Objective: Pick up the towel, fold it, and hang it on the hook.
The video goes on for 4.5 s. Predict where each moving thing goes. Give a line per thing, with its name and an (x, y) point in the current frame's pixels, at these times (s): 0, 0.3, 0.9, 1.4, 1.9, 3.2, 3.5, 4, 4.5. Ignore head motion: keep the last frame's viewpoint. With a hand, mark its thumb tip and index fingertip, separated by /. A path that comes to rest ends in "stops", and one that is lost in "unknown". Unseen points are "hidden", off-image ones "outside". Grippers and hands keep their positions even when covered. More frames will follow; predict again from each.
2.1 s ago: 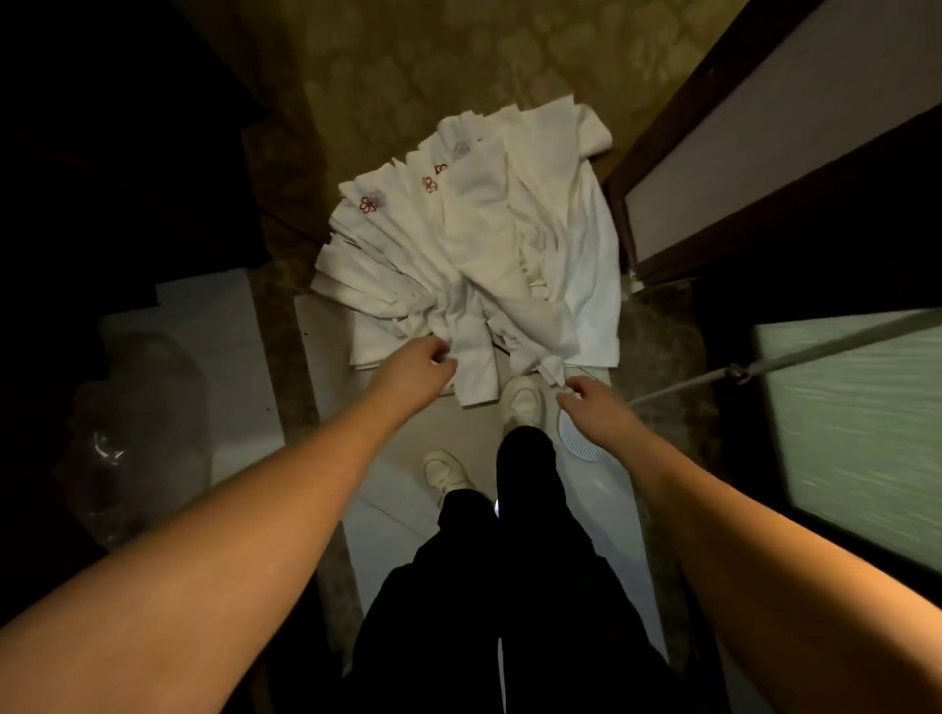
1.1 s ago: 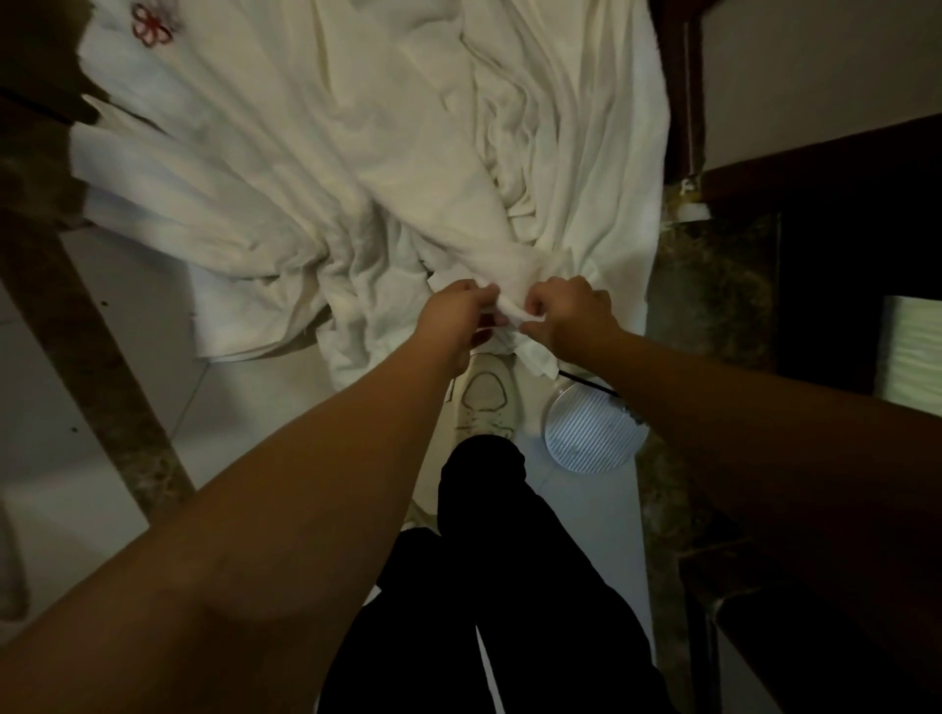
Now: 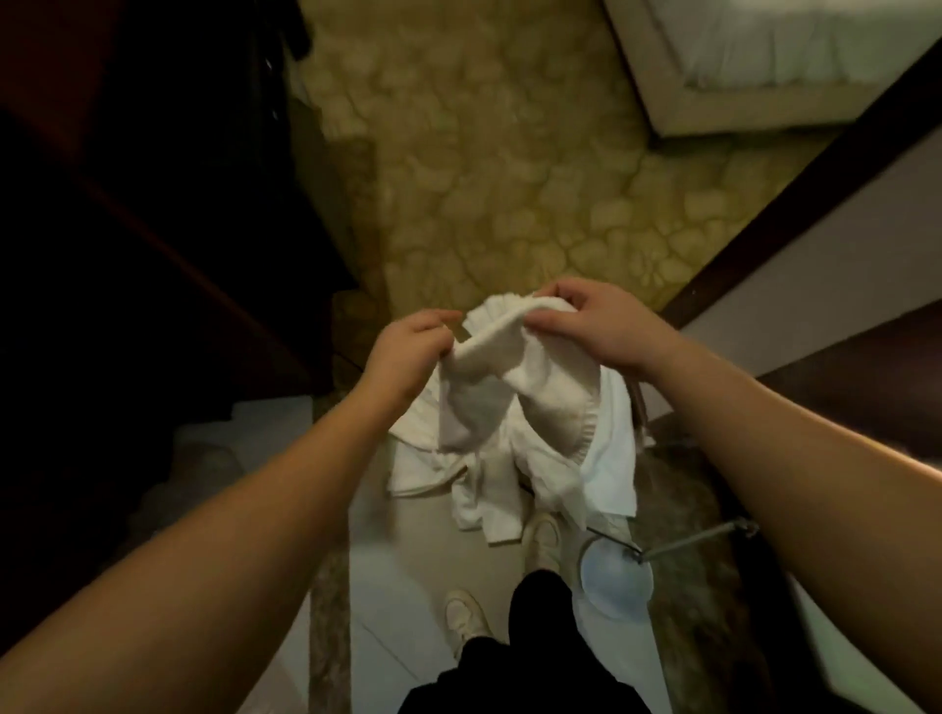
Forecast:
white hand towel with embroidered flower: (523, 375) (488, 392) outside hidden hidden hidden hidden hidden hidden
left hand: (442, 350)/(466, 345) (474, 243)/(484, 265) unknown
right hand: (521, 314)/(528, 320) (437, 186)/(441, 196) unknown

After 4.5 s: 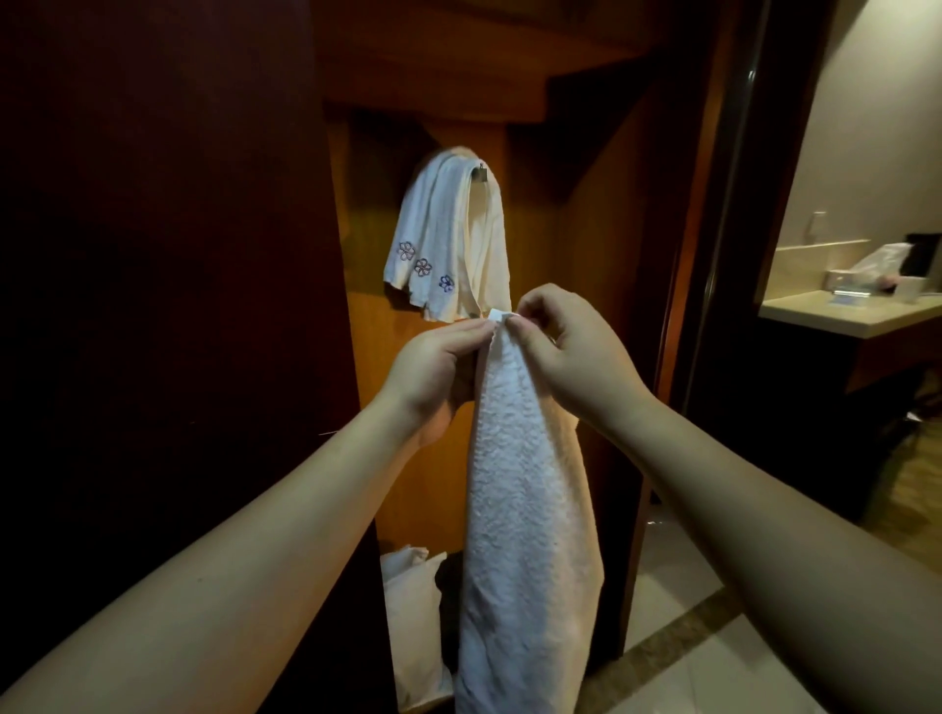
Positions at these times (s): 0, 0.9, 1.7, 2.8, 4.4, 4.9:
white hand towel with embroidered flower: (527, 530) (514, 512) (509, 477) (501, 522) (516, 643) (522, 646)
left hand: (490, 328)/(516, 327) (487, 311)/(508, 310) (429, 331)/(447, 330) (436, 369)/(449, 367) (499, 570)/(524, 581) unknown
right hand: (507, 317)/(511, 320) (548, 372)/(566, 376) (601, 332)/(608, 314) (595, 408)/(559, 404) (519, 601)/(496, 596) unknown

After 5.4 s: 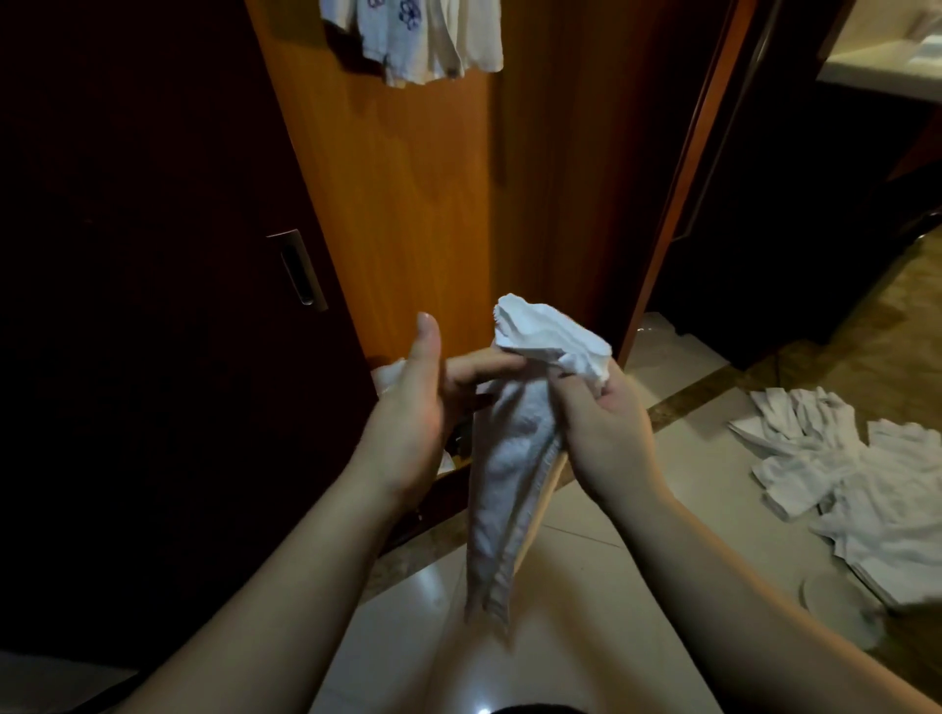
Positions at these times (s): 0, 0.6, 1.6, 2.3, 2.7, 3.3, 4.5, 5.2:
white hand towel with embroidered flower: (518, 449) (553, 469) (541, 455) (529, 352) (517, 297) (510, 271) (523, 303) (575, 354)
left hand: (437, 312)/(521, 356) (512, 318)/(517, 345) (498, 334)/(489, 340) (521, 194)/(532, 199) (475, 46)/(478, 73) (453, 9)/(444, 27) (444, 42)/(441, 57) (494, 209)/(536, 275)
right hand: (538, 378)/(520, 334) (573, 371)/(544, 329) (566, 347)/(551, 334) (601, 158)/(577, 176) (533, 352)/(526, 355) (557, 314)/(570, 278) (551, 367)/(527, 361) (636, 197)/(564, 224)

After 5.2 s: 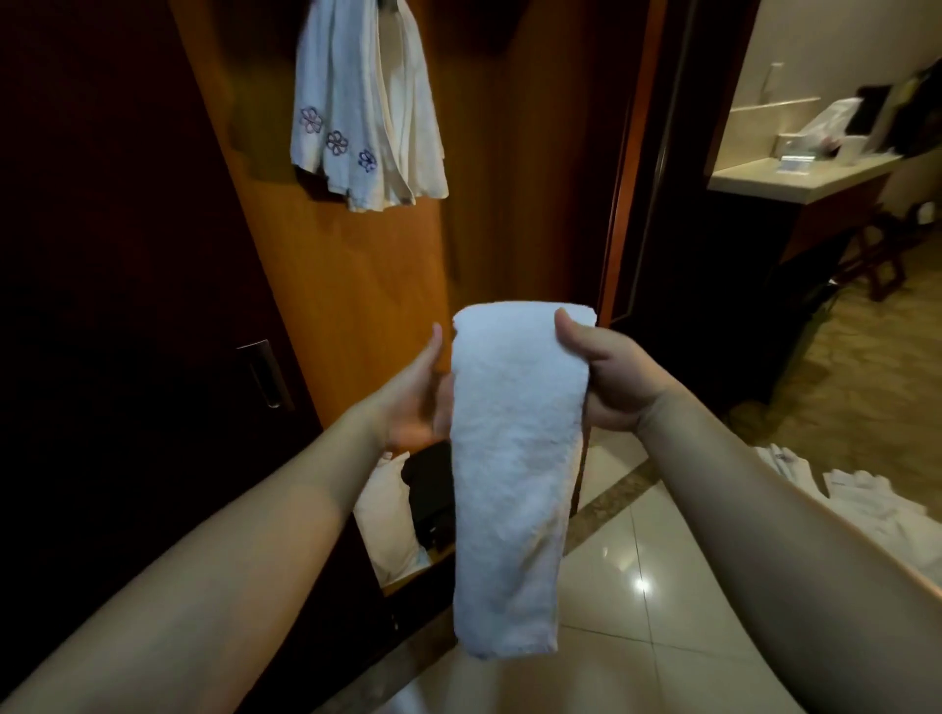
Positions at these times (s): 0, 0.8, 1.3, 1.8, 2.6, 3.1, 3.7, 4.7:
white hand towel with embroidered flower: (515, 442) (521, 241) (562, 160) (628, 32) outside outside outside outside
left hand: (441, 318)/(485, 368) (490, 329)/(550, 357) unknown
right hand: (545, 314)/(496, 332) (569, 153)/(516, 198) unknown

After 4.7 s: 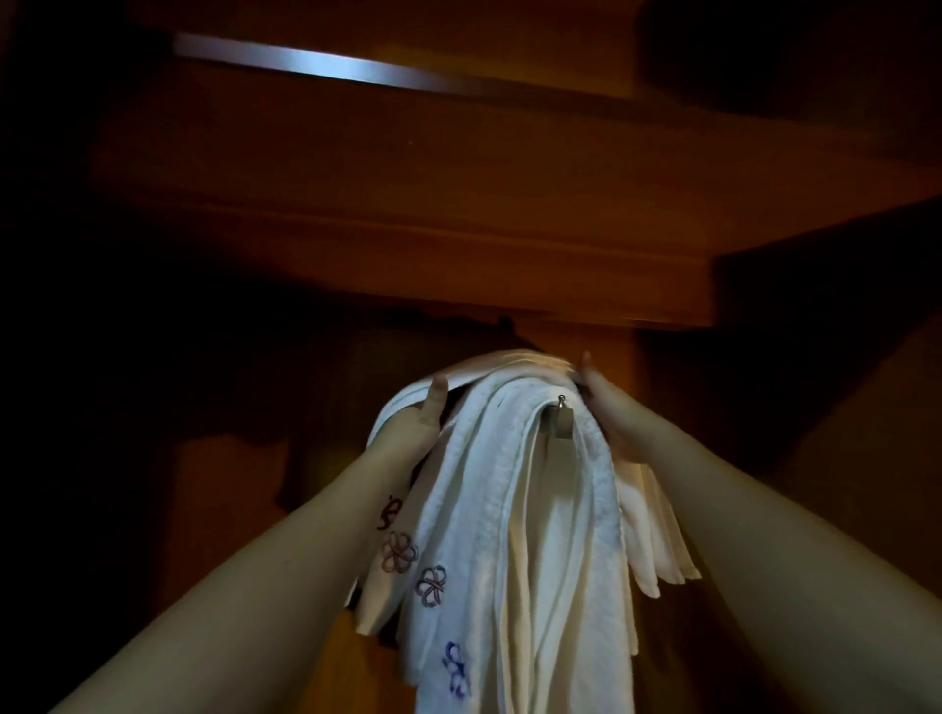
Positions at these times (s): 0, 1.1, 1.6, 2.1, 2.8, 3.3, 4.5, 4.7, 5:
white hand towel with embroidered flower: (500, 361) (525, 369) stops
left hand: (438, 367)/(445, 409) (341, 583)/(366, 613) outside unknown
right hand: (581, 350)/(538, 380) (661, 575)/(639, 618) outside unknown

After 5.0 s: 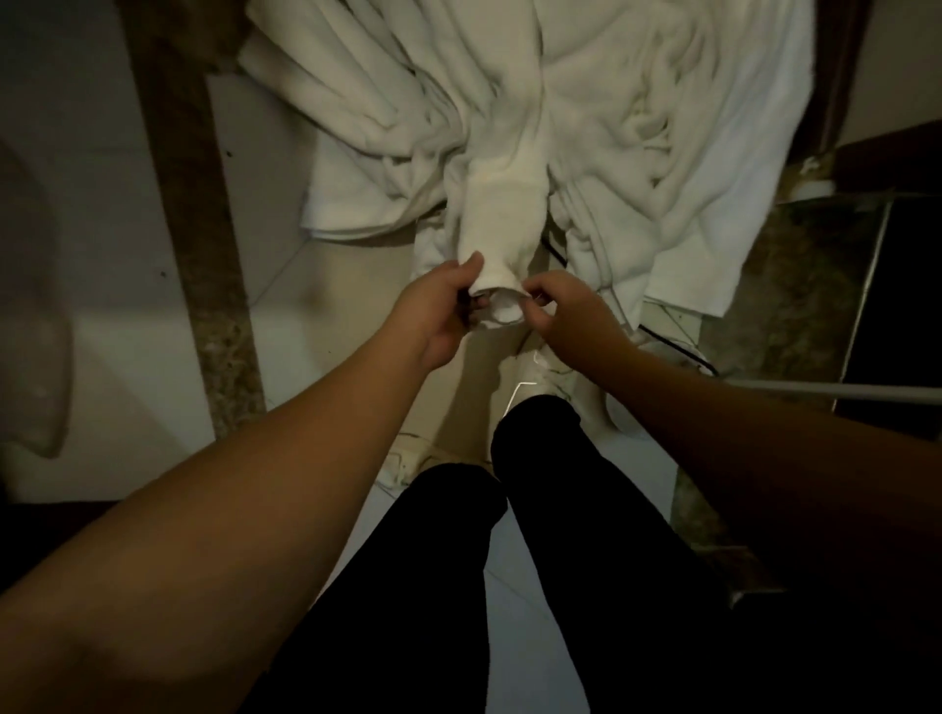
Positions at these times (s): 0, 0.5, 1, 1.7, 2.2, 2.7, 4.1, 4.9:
white hand towel: (505, 147) outside hidden hidden hidden hidden hidden hidden
right hand: (523, 302)/(527, 293) outside unknown

